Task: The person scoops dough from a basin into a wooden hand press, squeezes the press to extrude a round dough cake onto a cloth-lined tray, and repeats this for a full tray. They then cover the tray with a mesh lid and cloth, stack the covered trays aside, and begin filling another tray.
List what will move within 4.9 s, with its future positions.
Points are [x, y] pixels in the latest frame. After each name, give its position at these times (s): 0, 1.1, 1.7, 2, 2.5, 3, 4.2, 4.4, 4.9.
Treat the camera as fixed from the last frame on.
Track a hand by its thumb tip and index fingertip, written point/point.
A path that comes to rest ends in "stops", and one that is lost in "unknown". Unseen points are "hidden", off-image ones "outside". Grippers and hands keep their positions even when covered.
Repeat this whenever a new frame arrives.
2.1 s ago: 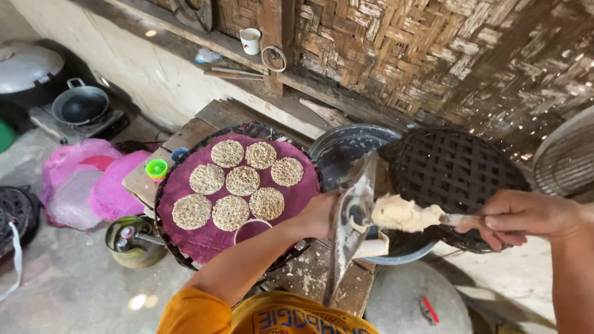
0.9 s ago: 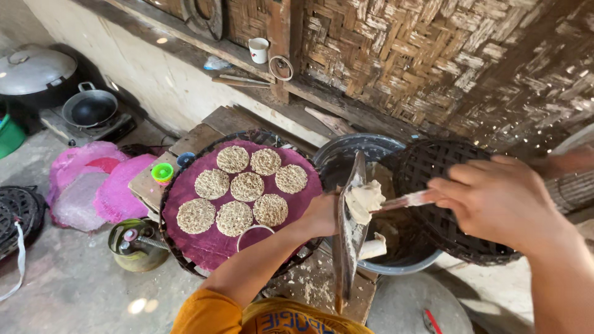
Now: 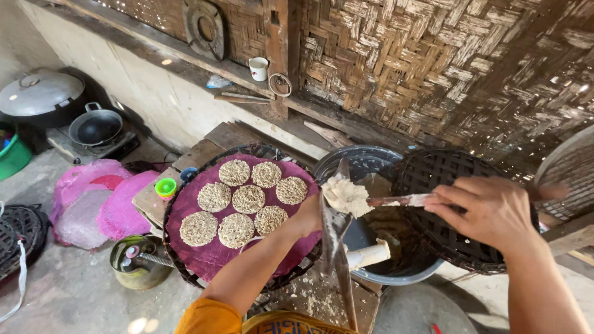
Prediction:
wooden press barrel with handles: [336, 212] [346, 218] [332, 208] [341, 217] [341, 215] [347, 190] [345, 184] [349, 190] [306, 154]
wooden press plunger with handles: [351, 261] [356, 260] [347, 261] [348, 259] [346, 263] [358, 235] [355, 240] [356, 243] [340, 239]
long wooden spatula: [422, 199] [419, 197] [419, 198] [416, 200] [410, 205] [397, 218] [405, 219] [401, 219] [385, 228]
left hand: [341, 209]/[338, 197] [346, 219]/[343, 208] [344, 208]/[344, 196] [343, 217]/[340, 203] [339, 214]/[337, 205] [352, 194]/[349, 181] [355, 189]/[357, 178] [356, 190]/[358, 182] [318, 184]/[324, 171]
right hand: [427, 204]/[443, 195] [389, 209]/[401, 203] [419, 200]/[433, 195] [407, 203]/[420, 198] [400, 212]/[406, 202] [406, 224]/[412, 219] [404, 229]/[408, 225] [407, 227]/[413, 225] [393, 235]/[393, 228]

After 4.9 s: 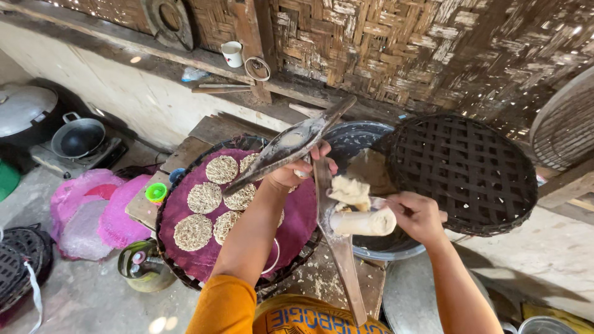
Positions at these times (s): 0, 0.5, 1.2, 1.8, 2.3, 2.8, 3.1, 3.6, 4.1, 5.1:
wooden press barrel with handles: [292, 141] [252, 140] [253, 207] [280, 218] [284, 227] [311, 241] [335, 257] [316, 248] [299, 229] [303, 243]
wooden press plunger with handles: [338, 223] [326, 188] [341, 220] [330, 215] [309, 222] [359, 218] [350, 222] [341, 229] [320, 216] [324, 238]
long wooden spatula: [382, 203] [405, 214] [390, 231] stops
left hand: [309, 170]/[313, 156] [279, 153]/[281, 138] [264, 216]/[270, 183] [283, 232]/[282, 219] [292, 244]/[290, 223] [245, 223]/[273, 160] [254, 190]/[274, 131] [250, 168]/[273, 162] [233, 153]/[251, 150] [247, 167]/[268, 170]
right hand: [392, 209]/[391, 201] [408, 222]/[409, 218] [335, 241]/[322, 219] [321, 264]/[337, 201] [306, 268]/[317, 210] [387, 273]/[344, 256] [411, 254]/[360, 275] [380, 253]/[359, 270] [357, 242]/[348, 259] [354, 276]/[352, 270]

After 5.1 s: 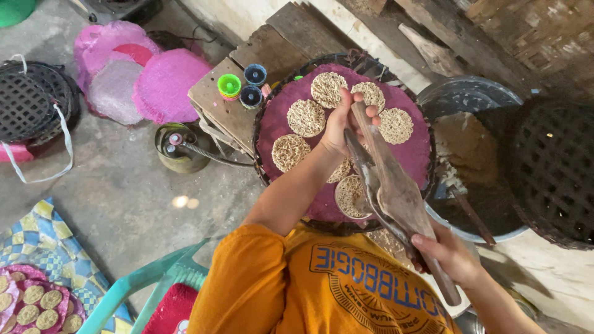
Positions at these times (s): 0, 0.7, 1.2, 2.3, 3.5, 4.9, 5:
wooden press barrel with handles: [373, 190] [301, 173] [278, 183] [370, 157] [416, 177] [415, 143] [429, 123]
wooden press plunger with handles: [399, 193] [273, 159] [241, 157] [402, 164] [440, 173] [433, 131] [453, 127]
white ring mold: [355, 197] [355, 197] [403, 168] [415, 170] stops
left hand: [339, 88]/[360, 99] [311, 154]/[306, 134] [292, 153]/[285, 132] [355, 172]/[364, 138] [372, 62]/[414, 62] [384, 32]/[422, 39] [421, 98]/[443, 80]
right hand: [418, 238]/[406, 227] [368, 193]/[375, 195] [413, 176]/[418, 181] [394, 239]/[380, 209] [464, 195]/[444, 226] [438, 186]/[438, 181] [452, 179]/[442, 180]

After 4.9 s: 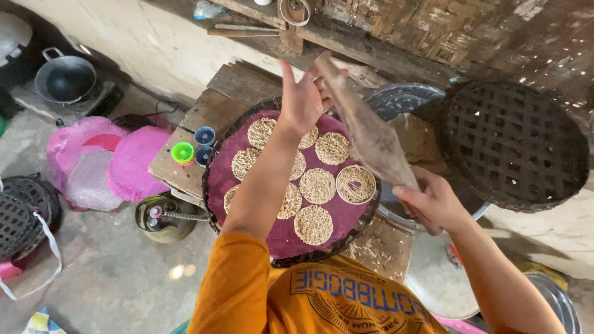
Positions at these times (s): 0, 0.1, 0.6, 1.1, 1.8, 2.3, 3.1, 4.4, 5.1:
wooden press barrel with handles: [364, 156] [369, 136] [415, 147] [316, 163] [280, 167] [269, 190] [396, 195] [349, 163] [372, 163]
wooden press plunger with handles: [376, 141] [389, 134] [445, 127] [489, 193] [376, 179] [340, 209] [412, 220] [367, 210] [381, 215]
long wooden spatula: [426, 205] [426, 205] [426, 205] [426, 205] [426, 188] [420, 180] [518, 198] [546, 189] [522, 196]
left hand: [299, 74]/[337, 68] [348, 118]/[365, 97] [394, 161]/[396, 147] [332, 186]/[337, 154] [309, 165]/[310, 130] [292, 186]/[294, 157] [399, 201]/[403, 179] [361, 168]/[364, 146] [377, 171]/[374, 147]
right hand: [396, 189]/[397, 183] [404, 180]/[399, 182] [432, 127]/[455, 97] [547, 171]/[558, 152] [411, 189]/[413, 188] [423, 195]/[419, 184] [538, 207]/[511, 177] [503, 175]/[518, 157] [506, 185]/[523, 168]

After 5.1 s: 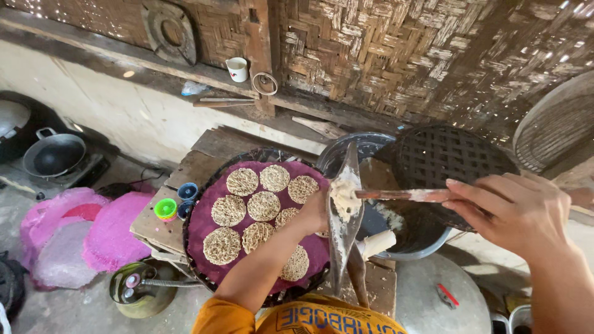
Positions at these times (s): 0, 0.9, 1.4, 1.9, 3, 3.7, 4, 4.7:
wooden press barrel with handles: [344, 204] [341, 189] [358, 192] [343, 181] [292, 183] [328, 216] [335, 216] [351, 203]
wooden press plunger with handles: [360, 252] [360, 239] [376, 235] [369, 245] [363, 236] [401, 202] [384, 212] [397, 189]
long wooden spatula: [436, 196] [453, 194] [421, 217] [396, 239] hidden hidden hidden hidden
left hand: [349, 210]/[345, 189] [348, 196]/[346, 191] [362, 197]/[355, 177] [350, 190]/[347, 179] [315, 178]/[323, 175] [335, 222]/[335, 205] [331, 226]/[329, 216] [330, 198]/[343, 144]
right hand: [447, 202]/[454, 186] [468, 204]/[466, 188] [433, 228]/[441, 216] [411, 241]/[416, 226] [398, 217]/[368, 220] [402, 220]/[408, 172] [377, 252]/[395, 192] [425, 244]/[374, 222]

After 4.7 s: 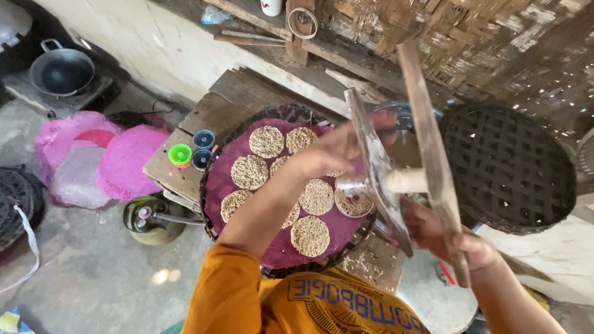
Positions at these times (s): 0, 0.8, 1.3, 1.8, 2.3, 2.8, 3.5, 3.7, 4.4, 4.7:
wooden press barrel with handles: [381, 181] [375, 196] [371, 206] [385, 210] [478, 244] [458, 255] [408, 292] [384, 264] [376, 248] [376, 248]
wooden press plunger with handles: [438, 176] [406, 191] [399, 200] [421, 206] [539, 261] [508, 273] [392, 292] [370, 275] [360, 269] [360, 269]
white ring mold: [355, 198] [355, 198] [355, 198] [355, 198] [355, 198] [355, 197] [129, 192] hidden hidden hidden
left hand: [362, 176]/[387, 114] [322, 99]/[351, 102] [323, 109]/[347, 116] [341, 105]/[377, 111] [350, 234]/[368, 178] [343, 220]/[359, 166] [123, 202]/[115, 180] [174, 205]/[148, 209] [304, 266]/[296, 242] [304, 256]/[299, 240]
right hand: [459, 244]/[399, 203] [438, 230]/[404, 233] [431, 247]/[405, 248] [448, 265]/[420, 254] [503, 330]/[479, 278] outside/[456, 289] [397, 328]/[416, 286] [384, 294]/[398, 261] [359, 287]/[383, 251] [358, 284]/[382, 251]

